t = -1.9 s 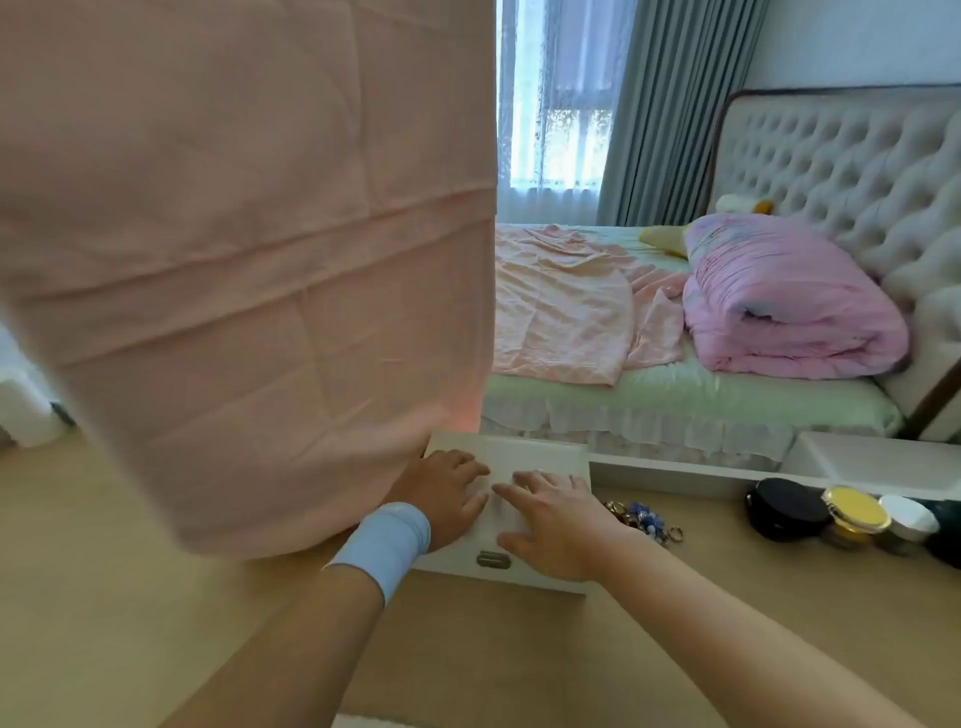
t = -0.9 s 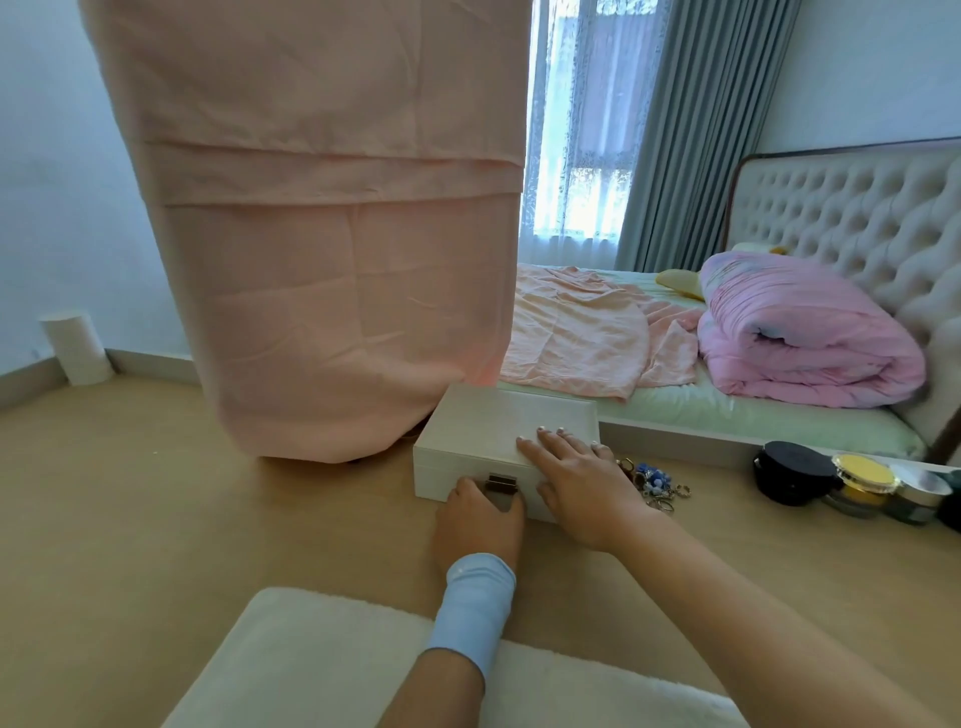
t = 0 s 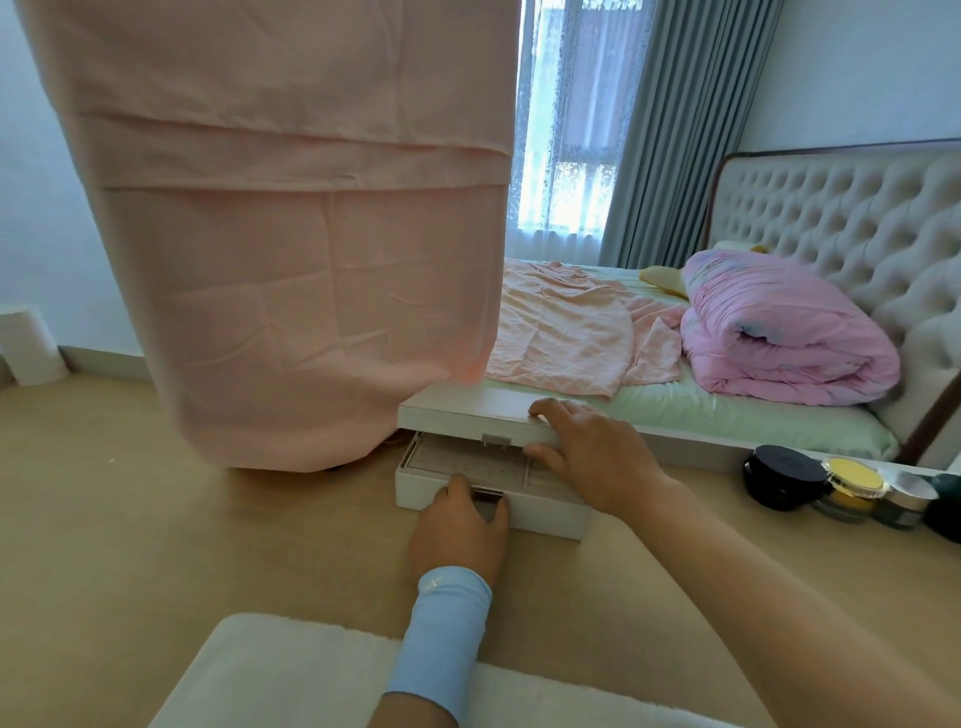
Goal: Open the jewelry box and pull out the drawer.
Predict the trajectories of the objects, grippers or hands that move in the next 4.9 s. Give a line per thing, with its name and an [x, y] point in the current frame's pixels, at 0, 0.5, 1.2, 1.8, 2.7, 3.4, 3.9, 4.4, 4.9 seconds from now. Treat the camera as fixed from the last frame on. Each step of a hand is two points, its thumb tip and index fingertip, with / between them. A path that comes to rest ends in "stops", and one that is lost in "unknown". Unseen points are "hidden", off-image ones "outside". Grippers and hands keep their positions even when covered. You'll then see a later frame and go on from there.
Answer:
white jewelry box with hinged lid: [495, 458] [506, 436] [511, 412] [503, 440] stops
beige divided jewelry tray: [488, 465] [488, 465] [488, 465] [488, 465] [499, 495] [503, 461] [513, 530] [503, 520] [487, 548]
left hand: [501, 490]/[474, 493] [469, 393]/[480, 351] [497, 427]/[487, 384] [485, 482]/[466, 438] [466, 433]/[486, 421] [486, 392]/[489, 364] [495, 579]/[483, 458] [494, 578]/[469, 449] [451, 696]/[430, 503]
right hand: [525, 443]/[535, 410] [565, 384]/[571, 373] [571, 386]/[558, 325] [514, 485]/[521, 445] [524, 436]/[522, 437] [527, 377]/[521, 380] [526, 459]/[523, 464] [513, 634]/[530, 481] [485, 705]/[512, 534]

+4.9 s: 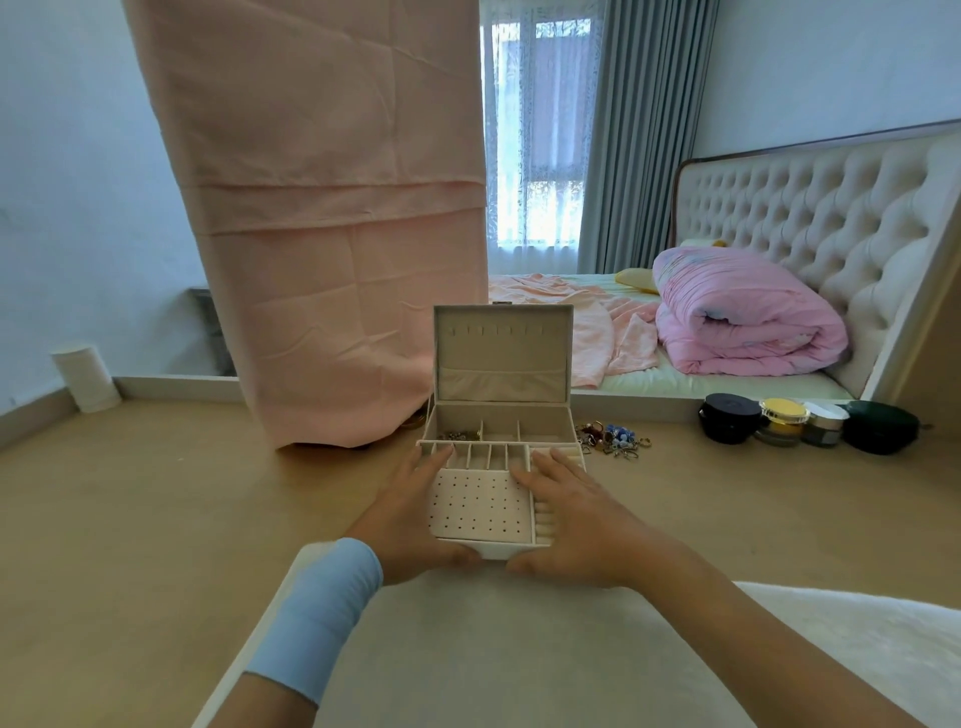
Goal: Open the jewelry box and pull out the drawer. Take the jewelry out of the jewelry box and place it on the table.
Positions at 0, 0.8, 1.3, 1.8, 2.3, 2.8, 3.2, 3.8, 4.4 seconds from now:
beige divided jewelry tray: [497, 497] [456, 566] stops
tangled bunch of necklaces: [458, 435] [458, 435] [458, 435] [451, 436] [458, 409] [452, 396] [440, 404] [455, 375] [656, 450]
left hand: [481, 560]/[451, 441] [450, 509]/[438, 444] [438, 411]/[426, 385] [411, 402]/[423, 378] [452, 401]/[449, 369] [451, 402]/[457, 397] [438, 402]/[442, 399] [460, 375]/[463, 372] [647, 435]/[658, 437]
right hand: [505, 563]/[514, 457] [480, 510]/[476, 472] [469, 421]/[455, 417] [451, 439]/[459, 438] [458, 394]/[451, 390] [458, 381]/[457, 372] [462, 431]/[462, 424] [474, 373]/[475, 383] [664, 430]/[655, 439]

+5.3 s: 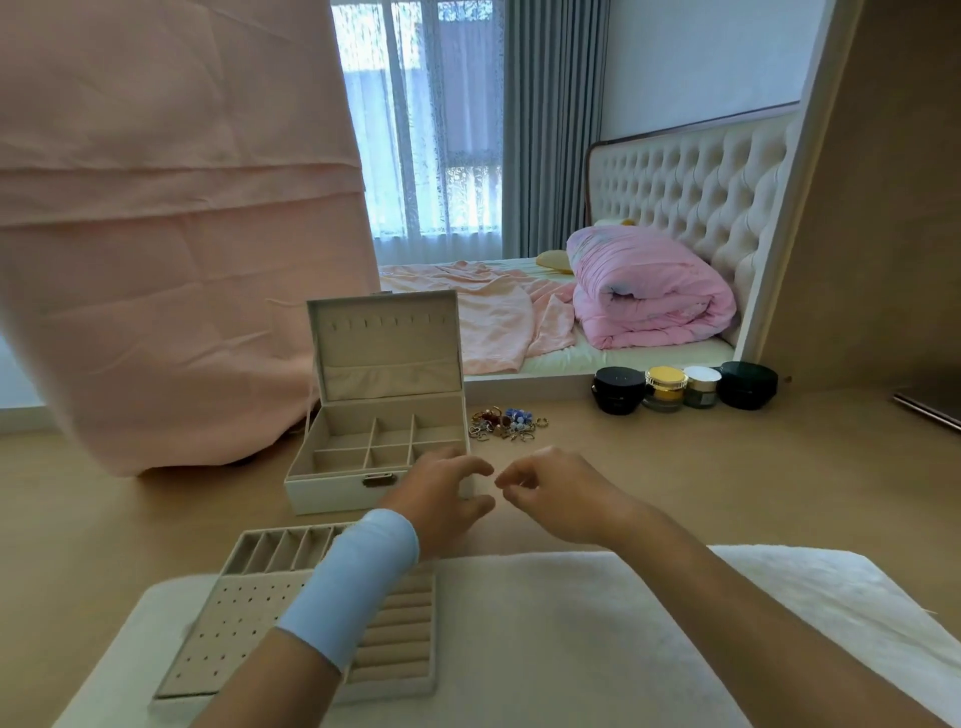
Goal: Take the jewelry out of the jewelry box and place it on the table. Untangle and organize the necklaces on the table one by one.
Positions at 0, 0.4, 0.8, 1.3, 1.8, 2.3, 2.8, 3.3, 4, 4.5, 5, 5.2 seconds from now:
beige divided jewelry tray: [308, 612] [335, 606] [322, 602] [388, 459] [385, 430] [383, 436] [374, 426] stops
tangled bunch of necklaces: [548, 475] [555, 495] [555, 495] [555, 495] [555, 495] [555, 495] [555, 495] [558, 501] [556, 489] [562, 492] [550, 492] [550, 492]
left hand: [493, 497]/[495, 465] [347, 642]/[320, 536] [316, 702]/[297, 532] [390, 499]/[377, 441] [388, 461]/[374, 415] [388, 473]/[375, 422] [410, 448]/[402, 397] [554, 504]/[563, 467] [567, 536]/[579, 505] [564, 517]/[577, 477] [571, 512]/[561, 462] [577, 471]/[582, 455]
right hand: [505, 483]/[492, 477] [355, 683]/[368, 540] [346, 688]/[344, 559] [407, 498]/[408, 440] [399, 457]/[399, 412] [392, 470]/[409, 419] [452, 419]/[451, 396] [579, 498]/[555, 466] [606, 496]/[577, 463] [623, 484]/[581, 444] [589, 487]/[577, 484] [590, 477]/[589, 478]

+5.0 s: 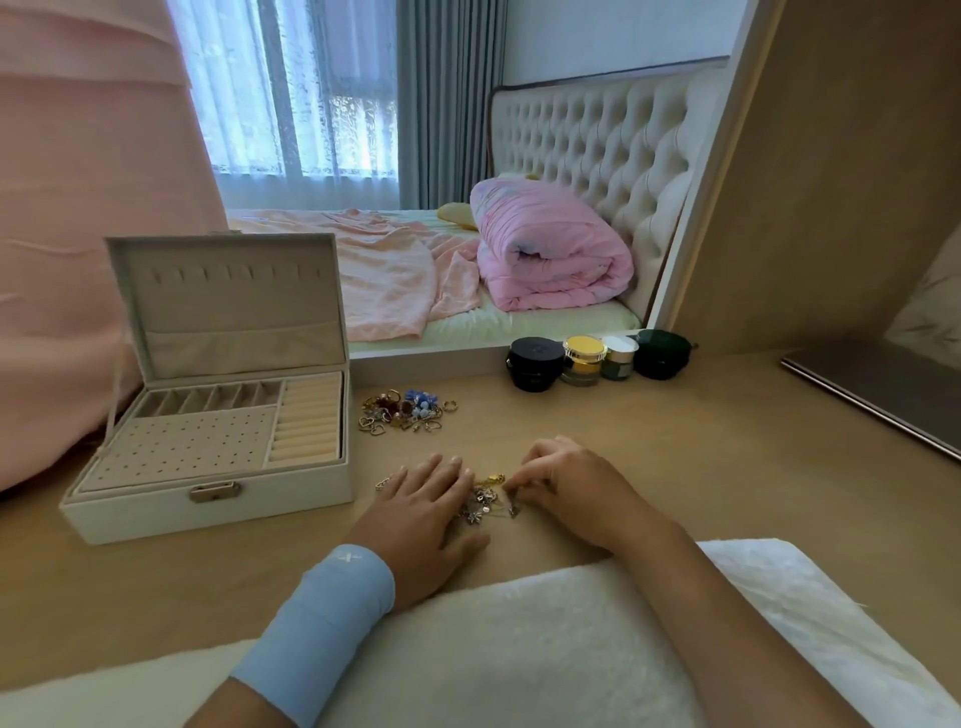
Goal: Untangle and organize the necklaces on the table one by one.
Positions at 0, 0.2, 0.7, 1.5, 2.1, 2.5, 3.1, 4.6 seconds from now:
thin silver necklace: [509, 503] [520, 494] [548, 452] [474, 395] [464, 411] [463, 365] [464, 370] [575, 399]
left hand: [496, 532]/[478, 460] [500, 473]/[504, 451] [529, 446]/[532, 446] [469, 417]/[473, 408] [413, 345]/[424, 359] [408, 322]/[418, 328] [374, 327]/[385, 333] [533, 427]/[511, 397]
right hand: [512, 488]/[498, 484] [514, 476]/[511, 474] [543, 426]/[533, 438] [500, 378]/[481, 381] [510, 439]/[497, 457] [511, 392]/[512, 413] [535, 422]/[520, 424] [596, 422]/[618, 390]

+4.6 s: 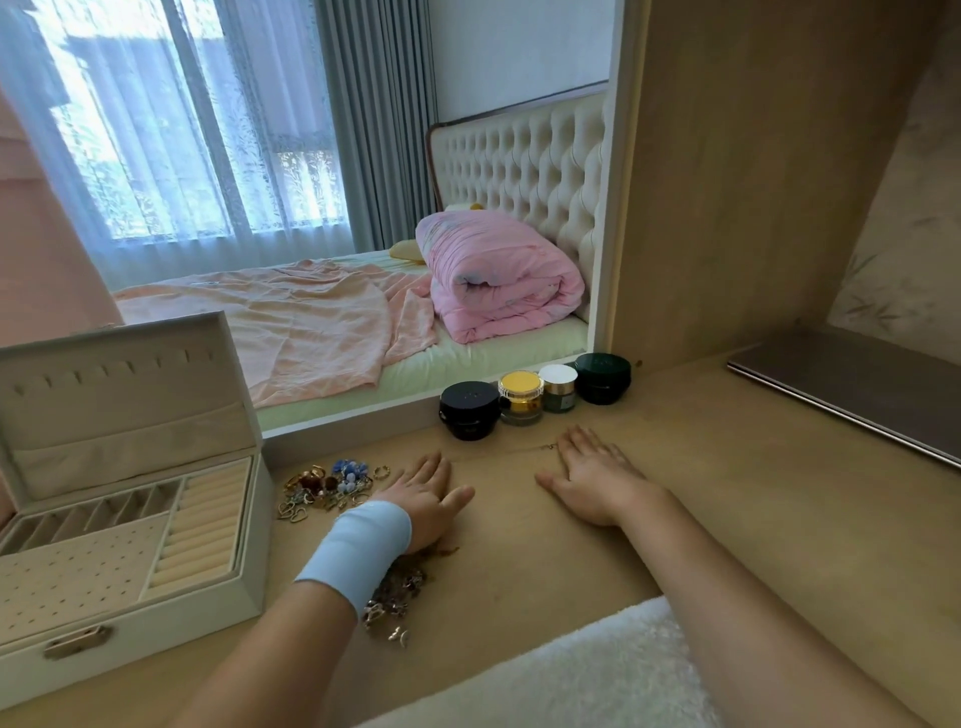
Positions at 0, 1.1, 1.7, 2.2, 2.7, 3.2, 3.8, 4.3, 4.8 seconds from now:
thin silver necklace: [503, 452] [471, 468] stops
fine chain necklace with shiny pendant: hidden hidden hidden [394, 630] [395, 629] [395, 620] [396, 507] [383, 464] [382, 516]
gold chain necklace: [434, 552] [424, 556] [404, 511] [421, 541] [402, 556] stops
left hand: [468, 485]/[447, 452] [410, 553]/[415, 547] [392, 515]/[397, 513] [346, 530]/[367, 524] [347, 628]/[382, 605] [386, 620]/[391, 612] [373, 516]/[375, 525] [326, 492]/[326, 515] [334, 555]/[339, 567]
right hand: [538, 467]/[561, 426] [433, 534]/[427, 537] [424, 478]/[412, 485] [443, 500]/[438, 506] [392, 620]/[383, 617] [391, 642]/[392, 639] [404, 503]/[391, 513] [442, 453]/[437, 466] [407, 487]/[405, 495]

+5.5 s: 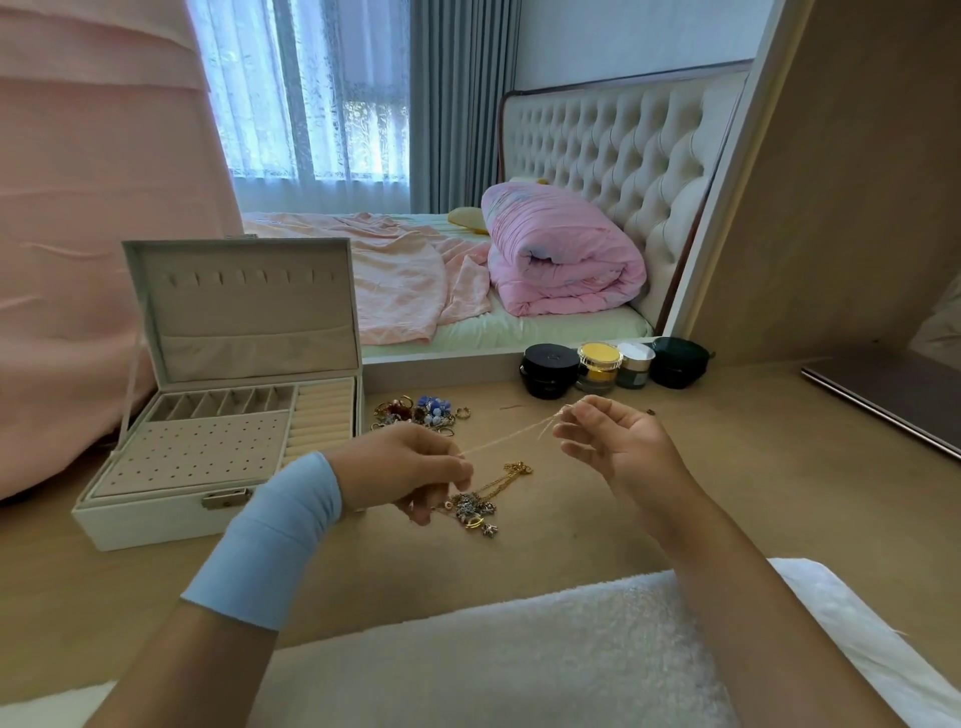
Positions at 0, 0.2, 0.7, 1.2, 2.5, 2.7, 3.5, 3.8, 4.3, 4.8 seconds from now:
fine chain necklace with shiny pendant: [514, 435] [510, 419] [491, 441] [528, 437] [570, 439] [570, 435] [564, 415] [592, 416] stops
left hand: [469, 468]/[464, 494] [423, 426]/[428, 447] [410, 398]/[420, 398] [501, 362]/[509, 365] [533, 450]/[520, 418] [542, 451]/[517, 420] [509, 425]/[520, 394] [494, 473]/[502, 472] [484, 465]/[505, 445] [481, 468]/[497, 462]
right hand: [577, 410]/[566, 410] [574, 426]/[568, 429] [557, 466]/[544, 467] [506, 425]/[485, 415] [611, 459]/[613, 418] [605, 461]/[618, 421] [601, 438]/[596, 398] [521, 466]/[507, 444] [521, 440]/[521, 439] [534, 434]/[525, 430]

